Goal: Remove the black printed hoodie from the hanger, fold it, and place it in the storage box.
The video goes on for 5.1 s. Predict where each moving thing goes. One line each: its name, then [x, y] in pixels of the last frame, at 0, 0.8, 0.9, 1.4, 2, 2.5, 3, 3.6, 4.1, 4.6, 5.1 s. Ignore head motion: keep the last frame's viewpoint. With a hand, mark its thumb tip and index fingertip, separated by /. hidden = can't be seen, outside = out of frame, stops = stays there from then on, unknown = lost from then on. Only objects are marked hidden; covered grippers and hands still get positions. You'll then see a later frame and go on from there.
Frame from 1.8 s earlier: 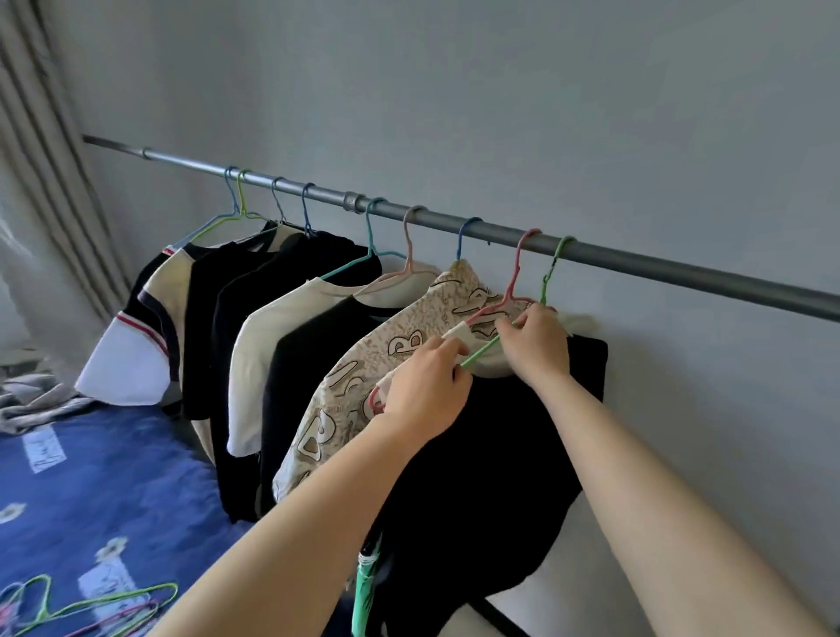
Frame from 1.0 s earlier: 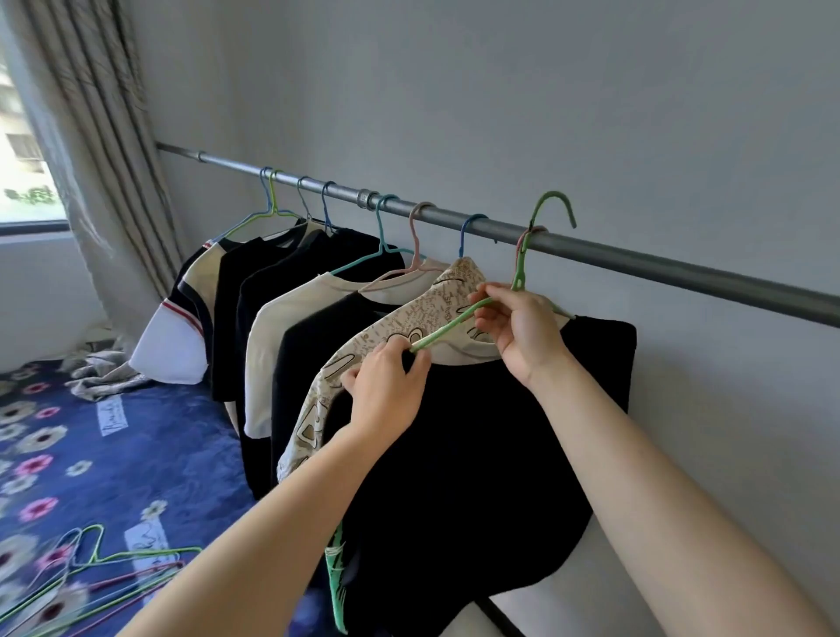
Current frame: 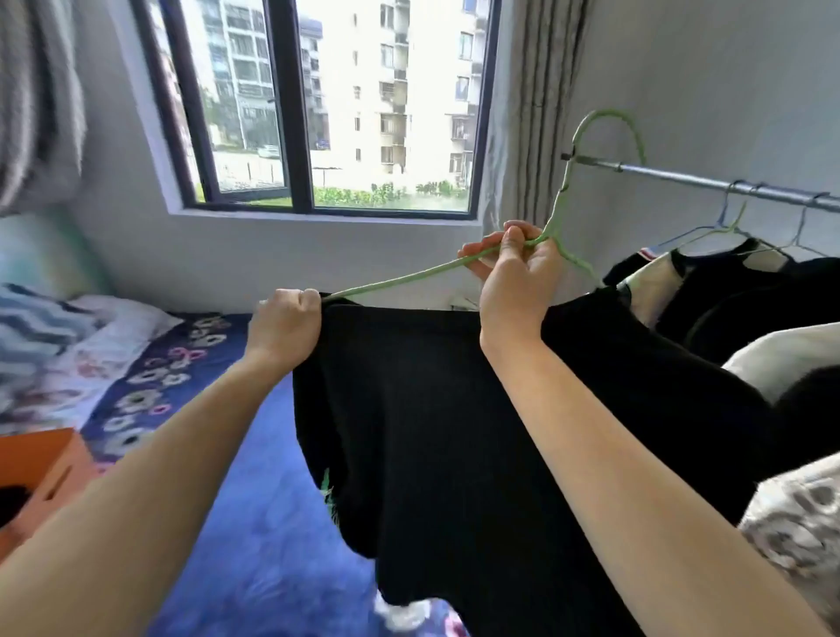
black printed sweatshirt: [486, 460] [231, 364] [234, 386] [289, 419] [273, 410] [193, 389] [155, 352] [235, 328] [248, 308] [245, 450] [257, 472]
light green clothes hanger: [525, 269] [294, 239] [315, 315] [440, 454] [448, 488] stops
left hand: [299, 291]/[303, 322] [194, 236]/[193, 245] [220, 276]/[226, 285] [279, 382]/[277, 401] [263, 391]/[269, 399] [172, 314]/[168, 347] [24, 305]/[51, 310] [137, 273]/[136, 276] [161, 332]/[172, 311] [121, 553]/[134, 518] [287, 538]/[293, 527]
right hand: [516, 236]/[507, 231] [326, 195]/[312, 190] [318, 236]/[306, 239] [427, 385]/[428, 401] [349, 435]/[347, 403] [296, 340]/[292, 345] [303, 317]/[310, 304] [357, 276]/[363, 286] [349, 313]/[345, 306] [331, 505]/[333, 489] [366, 505]/[368, 503]

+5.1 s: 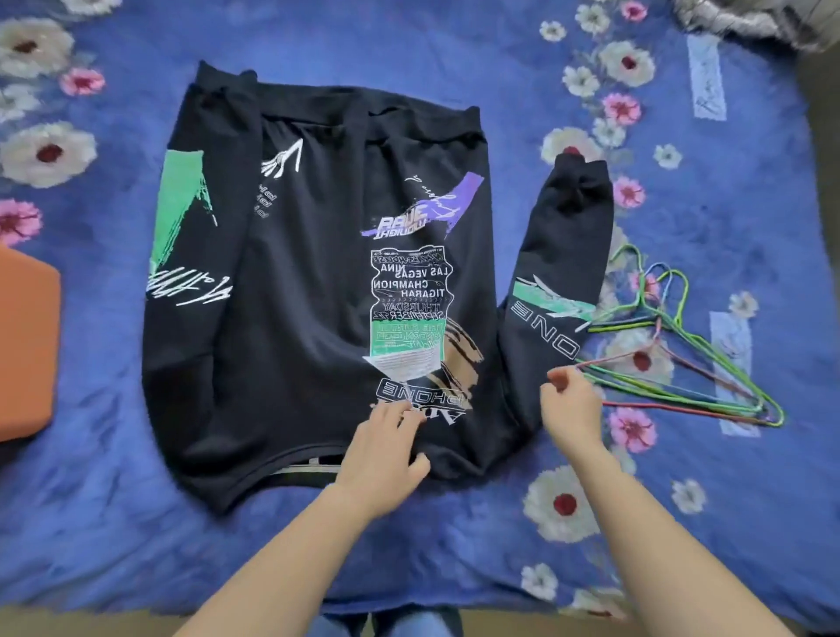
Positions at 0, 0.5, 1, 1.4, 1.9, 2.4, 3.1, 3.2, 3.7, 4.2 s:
black printed sweatshirt: [341, 289] [353, 310] [350, 297] [334, 298] [335, 301] [341, 325] [347, 304] [345, 299] [341, 287] [347, 296]
left hand: [427, 449]/[424, 409] [462, 456]/[497, 388] [474, 465]/[514, 398] [472, 464]/[501, 426] [280, 413]/[245, 382] [195, 487]/[155, 493] [270, 219]/[251, 200] [266, 183]/[250, 162] [232, 111]/[230, 114] [273, 126]/[247, 97]
right hand: [550, 390]/[547, 378] [567, 278]/[590, 264] [694, 282]/[685, 266] [408, 295]/[402, 269] [470, 426]/[512, 397] [503, 482]/[506, 466] [442, 238]/[436, 239] [447, 198]/[445, 181] [474, 159]/[482, 159] [463, 150]/[498, 130]

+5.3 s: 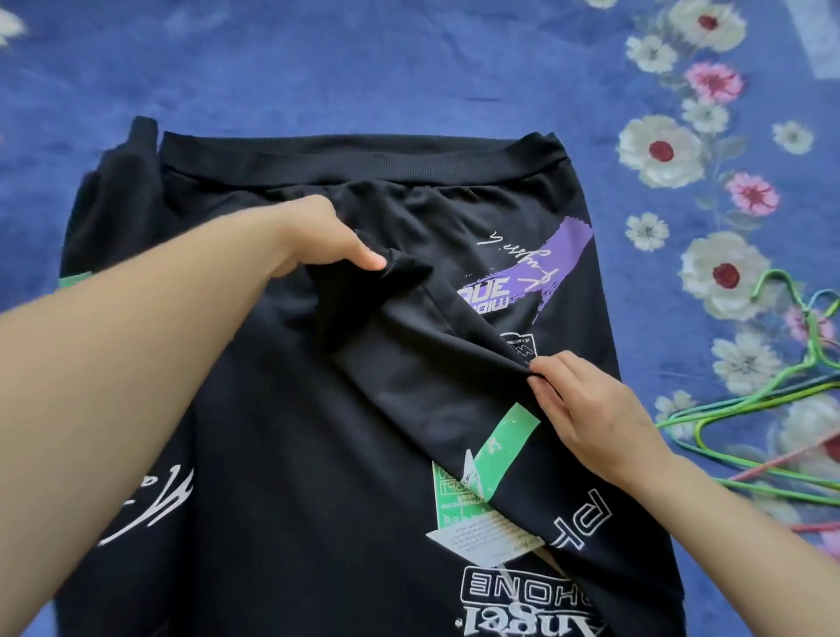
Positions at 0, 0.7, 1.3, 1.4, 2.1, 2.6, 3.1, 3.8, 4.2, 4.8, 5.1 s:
black printed sweatshirt: [367, 433] [365, 413] [355, 417] [353, 419] [327, 440] [216, 466] [331, 441] [135, 529] [230, 493] [351, 418] [340, 417]
left hand: [395, 264]/[345, 254] [342, 166]/[348, 181] [374, 316]/[386, 276] [353, 294]/[349, 252] [55, 357]/[51, 352] [65, 396]/[50, 351] [227, 520]/[218, 470] outside [22, 620]/[81, 627] [244, 497]/[215, 438] [135, 470]/[105, 418]
right hand: [536, 376]/[534, 371] [531, 387]/[542, 384] [477, 430]/[469, 367] [480, 426]/[478, 365] [340, 409]/[354, 354] [29, 200]/[80, 198] [354, 256]/[390, 281] [166, 179]/[168, 128] [321, 112]/[345, 126] [453, 263]/[443, 260] [520, 276]/[508, 280]

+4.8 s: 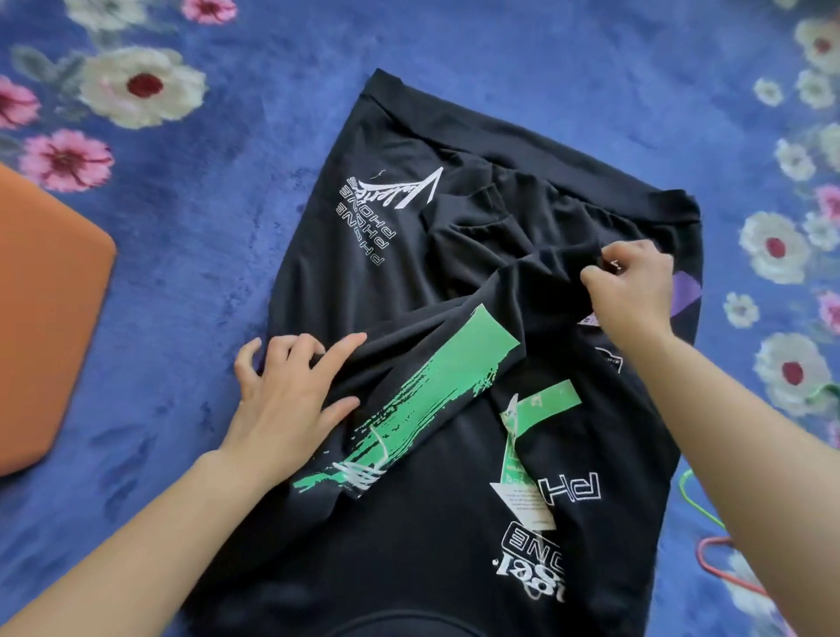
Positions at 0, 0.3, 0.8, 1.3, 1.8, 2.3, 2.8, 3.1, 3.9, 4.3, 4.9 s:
black printed sweatshirt: [466, 368] [464, 363] [472, 361] [470, 360] [465, 375] [467, 408] [479, 411] [469, 548] [473, 397] [492, 387] [484, 399]
left hand: [354, 398]/[350, 341] [300, 340]/[281, 289] [313, 509]/[371, 468] [404, 449]/[408, 415] [335, 456]/[305, 370] outside/[309, 526] [290, 551]/[309, 543] outside [354, 275]/[326, 285] [391, 283]/[370, 231] [226, 452]/[173, 460]
right hand: [596, 275]/[587, 269] [649, 307]/[631, 307] [621, 274]/[638, 291] [514, 329]/[535, 282] [488, 455]/[486, 380] outside/[572, 627] outside/[566, 589] outside [642, 366]/[663, 362] [623, 368]/[650, 336] [663, 545]/[670, 553]

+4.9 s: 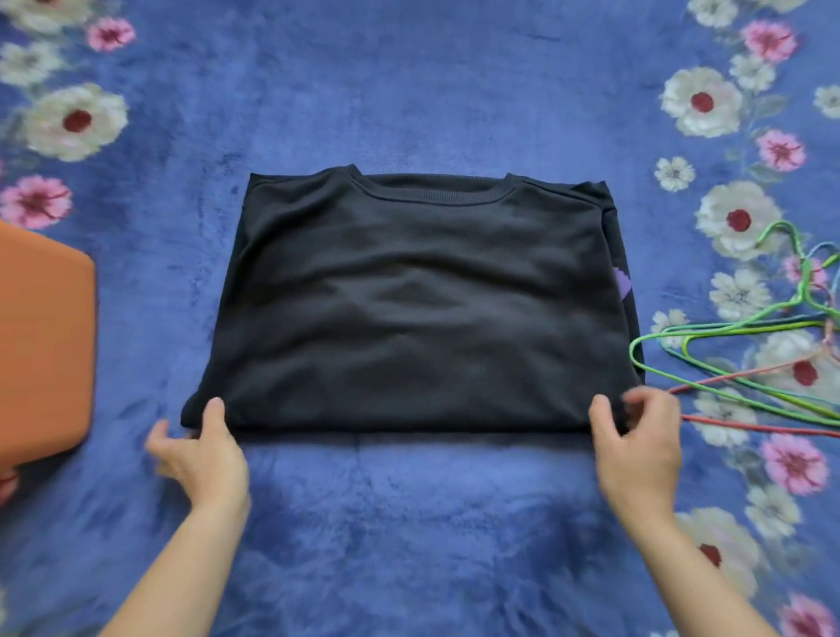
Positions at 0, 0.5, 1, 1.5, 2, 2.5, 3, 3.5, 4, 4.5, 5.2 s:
black printed sweatshirt: [420, 309] [407, 352] [404, 363] [352, 350] [268, 338] [274, 338] [283, 336] [290, 334] [291, 335] [316, 399] [293, 297]
left hand: [216, 400]/[180, 418] [187, 424]/[188, 416] [450, 401]/[428, 354] [381, 363]/[408, 350] [179, 356]/[209, 350] [174, 318]/[161, 293] [258, 366]/[253, 316] [279, 279]/[284, 236] [209, 362]/[195, 348] [215, 496]/[199, 433] [205, 302]/[198, 312]
right hand: [601, 392]/[617, 401] [597, 467]/[595, 447] [584, 414]/[567, 415] [418, 356]/[406, 333] [281, 374]/[277, 347] [305, 328]/[321, 297] [309, 307]/[315, 256] [297, 387]/[331, 323] [345, 410]/[363, 430] [405, 479]/[412, 460] [418, 275]/[413, 300]

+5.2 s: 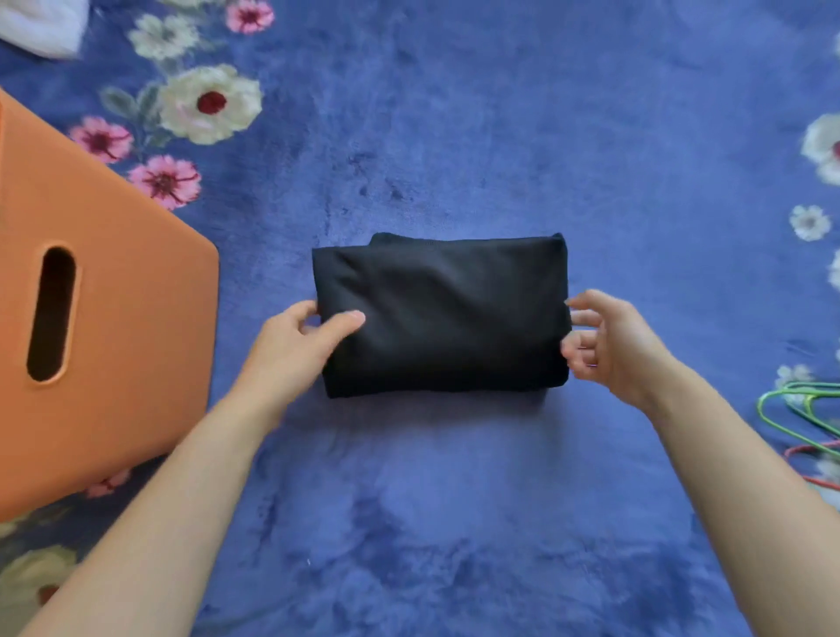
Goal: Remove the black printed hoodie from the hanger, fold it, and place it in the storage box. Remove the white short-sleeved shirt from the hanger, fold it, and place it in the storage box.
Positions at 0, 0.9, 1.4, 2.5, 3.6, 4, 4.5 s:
black printed sweatshirt: [444, 315] [458, 311] [442, 488] outside [88, 331] outside outside
left hand: [363, 313]/[349, 321] [379, 276]/[367, 300] [277, 498]/[306, 470] outside/[28, 432] [117, 419]/[27, 358] outside unknown
right hand: [571, 306]/[560, 331] [534, 277]/[526, 312] [585, 419]/[534, 434] outside [67, 288]/[38, 210] outside unknown

